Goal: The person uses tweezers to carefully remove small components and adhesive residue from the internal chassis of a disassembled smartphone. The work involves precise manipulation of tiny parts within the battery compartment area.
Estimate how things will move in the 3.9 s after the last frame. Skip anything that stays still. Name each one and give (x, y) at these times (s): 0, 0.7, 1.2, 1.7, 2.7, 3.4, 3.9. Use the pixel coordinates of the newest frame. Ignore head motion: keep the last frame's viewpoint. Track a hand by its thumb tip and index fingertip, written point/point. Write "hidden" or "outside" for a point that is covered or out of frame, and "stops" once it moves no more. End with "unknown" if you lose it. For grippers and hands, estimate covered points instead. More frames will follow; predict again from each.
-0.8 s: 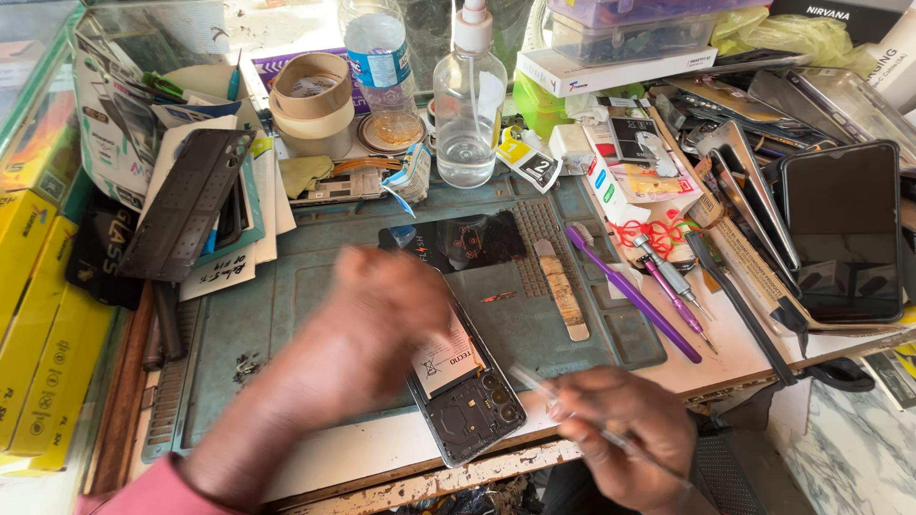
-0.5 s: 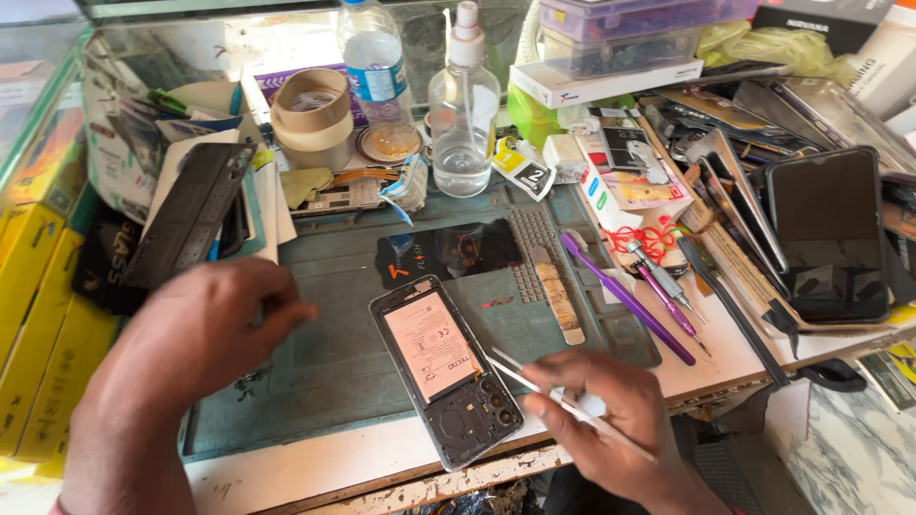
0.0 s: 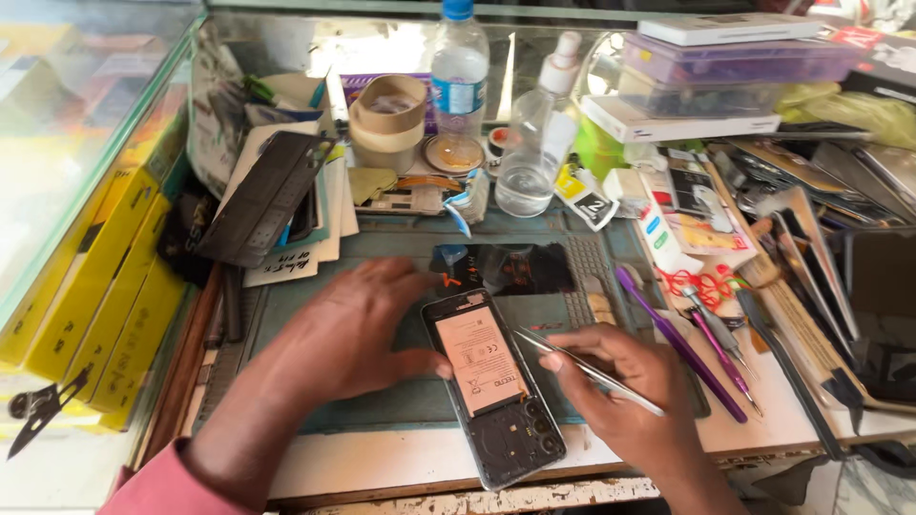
metal tweezers: (590, 372) (584, 384) (577, 385) (564, 379) (586, 369) (602, 373) (601, 358)
left hand: (440, 369)/(438, 275) (451, 386)/(442, 293) (456, 387)/(443, 291) (458, 390)/(447, 292) (463, 364)/(465, 275) (427, 290)/(394, 302) (411, 340)/(387, 321)
right hand: (552, 364)/(550, 342) (545, 365)/(546, 356) (540, 364)/(546, 355) (533, 361)/(539, 351) (551, 359)/(550, 342) (571, 374)/(567, 352) (569, 352)/(560, 325)

